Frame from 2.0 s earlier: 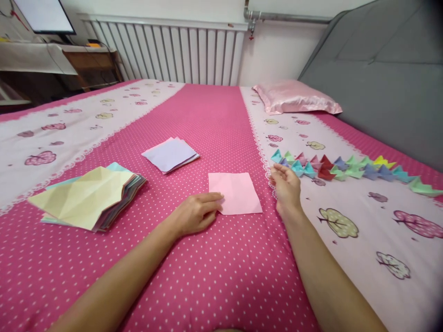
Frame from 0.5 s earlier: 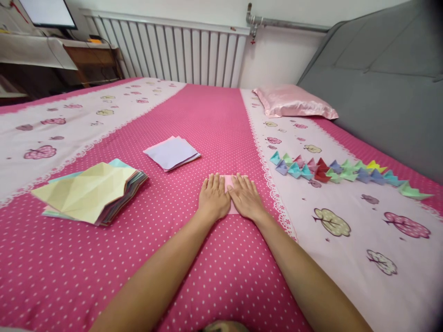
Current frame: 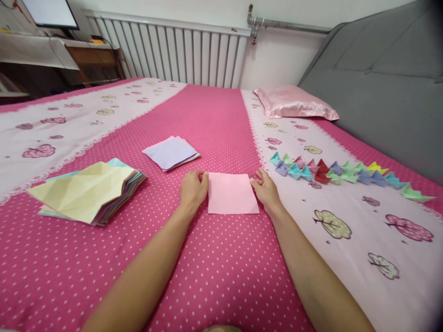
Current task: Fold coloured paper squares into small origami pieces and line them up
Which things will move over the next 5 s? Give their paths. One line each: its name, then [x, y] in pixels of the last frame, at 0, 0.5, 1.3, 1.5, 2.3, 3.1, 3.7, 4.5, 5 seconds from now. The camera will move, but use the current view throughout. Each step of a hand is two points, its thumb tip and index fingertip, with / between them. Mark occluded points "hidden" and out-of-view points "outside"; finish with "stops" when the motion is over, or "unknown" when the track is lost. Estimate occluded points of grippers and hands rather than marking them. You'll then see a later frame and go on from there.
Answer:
pink paper square: [231, 193] [233, 191] [239, 186] [236, 184] [234, 200] [235, 198] [232, 197] [236, 199] [240, 200]
left hand: [207, 173]/[206, 176] [214, 177]/[208, 171] [218, 174]/[218, 176] [222, 182]/[219, 176] [219, 189]/[215, 169] [234, 197]/[233, 180] [233, 197]/[229, 181] [215, 180]/[207, 172] [220, 179]/[211, 171]
right hand: [250, 179]/[257, 167] [255, 183]/[257, 173] [259, 183]/[260, 172] [256, 185]/[259, 176] [250, 180]/[253, 170] [226, 192]/[232, 178] [227, 194]/[237, 180] [252, 181]/[258, 177] [252, 194]/[256, 176]

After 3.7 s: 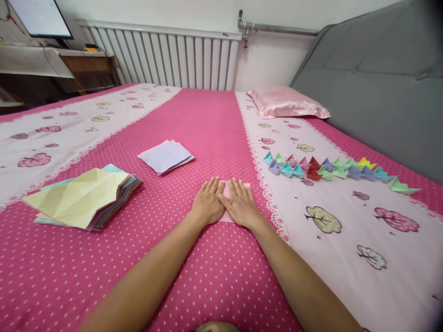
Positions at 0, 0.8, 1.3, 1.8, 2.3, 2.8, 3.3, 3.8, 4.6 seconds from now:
pink paper square: [226, 198] [230, 199] [233, 200] [234, 181] [231, 180] [230, 182] [228, 180] [227, 187] [230, 203]
left hand: [227, 198]/[223, 183] [209, 182]/[201, 175] [213, 181]/[205, 173] [222, 187]/[205, 161] [222, 190]/[222, 179] [221, 189]/[219, 172] [218, 186]/[218, 178] [214, 179]/[210, 180] [222, 186]/[220, 190]
right hand: [220, 195]/[231, 182] [245, 181]/[251, 178] [244, 194]/[249, 176] [251, 178]/[266, 159] [245, 182]/[244, 160] [239, 189]/[239, 171] [239, 185]/[238, 174] [240, 181]/[241, 181] [232, 191]/[231, 192]

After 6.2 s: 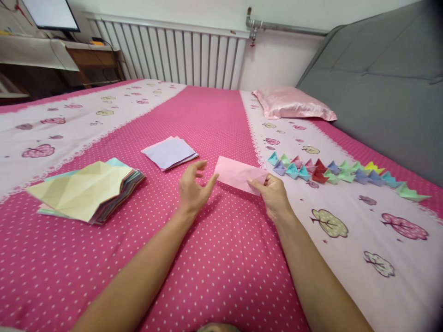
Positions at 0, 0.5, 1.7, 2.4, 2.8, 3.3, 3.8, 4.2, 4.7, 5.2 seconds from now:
pink paper square: [240, 175] [237, 183] [236, 182] [236, 197] [234, 200] [234, 198] [233, 194] [234, 197] [233, 191] [232, 189]
left hand: [218, 175]/[210, 161] [234, 187]/[231, 166] [237, 188]/[238, 188] [236, 186]/[235, 191] [233, 186]/[231, 188] [231, 184]/[230, 187] [228, 180]/[231, 184] [224, 178]/[232, 184] [221, 187]/[227, 173] [222, 182]/[226, 180]
right hand: [247, 179]/[250, 175] [237, 186]/[236, 173] [245, 177]/[249, 179] [238, 184]/[242, 188] [235, 186]/[236, 188] [239, 182]/[237, 183] [245, 176]/[238, 173] [239, 184]/[236, 174] [239, 182]/[238, 178] [247, 173]/[236, 179]

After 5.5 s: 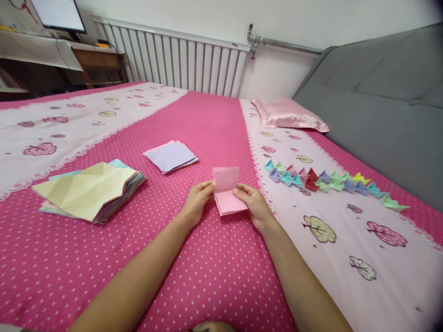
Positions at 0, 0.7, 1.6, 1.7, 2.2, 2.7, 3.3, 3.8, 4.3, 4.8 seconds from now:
pink paper square: [228, 192] [220, 195] [218, 190] [222, 195] [231, 199] [226, 183] [227, 183] [226, 181] stops
left hand: [219, 184]/[224, 184] [221, 186]/[223, 189] [224, 192]/[227, 191] [228, 197]/[230, 197] [232, 212]/[232, 211] [227, 195]/[228, 189] [208, 175]/[221, 178] [208, 177]/[221, 174] [211, 178]/[225, 174] [220, 183]/[226, 184]
right hand: [236, 187]/[233, 185] [225, 202]/[225, 191] [229, 195]/[227, 187] [231, 193]/[227, 188] [242, 182]/[240, 187] [235, 189]/[235, 186] [242, 188]/[237, 185] [233, 192]/[230, 188] [232, 192]/[228, 186] [228, 191]/[226, 190]

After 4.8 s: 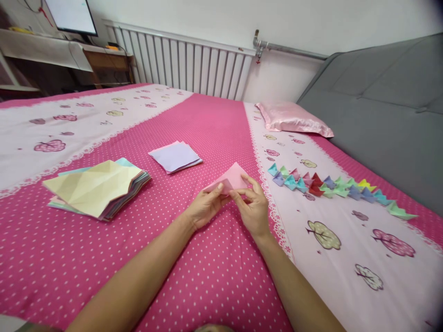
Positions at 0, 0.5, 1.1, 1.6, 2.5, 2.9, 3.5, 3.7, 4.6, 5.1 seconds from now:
pink paper square: [230, 181] [235, 179] [235, 181] [238, 179] [227, 190] [225, 192] [224, 202] [220, 208] [224, 203] [226, 198]
left hand: [225, 184]/[231, 186] [221, 184]/[229, 177] [217, 179]/[229, 180] [220, 181]/[228, 180] [232, 196]/[232, 190] [232, 196]/[231, 193] [231, 192]/[228, 193] [228, 189]/[225, 193] [211, 175]/[216, 179] [231, 197]/[231, 196]
right hand: [233, 192]/[231, 191] [237, 190]/[254, 179] [233, 192]/[238, 185] [238, 190]/[245, 180] [237, 192]/[237, 177] [234, 193]/[232, 181] [231, 195]/[230, 202] [227, 199]/[229, 208] [230, 198]/[230, 207] [234, 192]/[235, 198]

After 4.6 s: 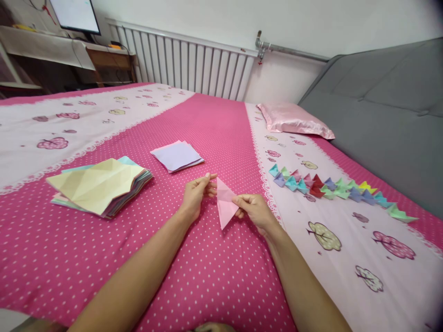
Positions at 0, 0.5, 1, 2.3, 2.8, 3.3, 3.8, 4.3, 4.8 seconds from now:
pink paper square: [226, 202] [228, 197] [227, 195] [234, 205] [234, 205] [234, 208] [232, 207] stops
left hand: [213, 175]/[218, 178] [233, 197]/[232, 196] [232, 196]/[231, 194] [237, 201]/[239, 199] [236, 200]/[238, 201] [231, 205]/[235, 199] [218, 203]/[231, 196] unknown
right hand: [232, 197]/[231, 206] [236, 192]/[236, 198] [237, 193]/[239, 190] [236, 191]/[233, 189] [236, 192]/[231, 190] [235, 205]/[231, 196] [241, 205]/[228, 192] [241, 212]/[229, 205] [234, 212]/[235, 212]

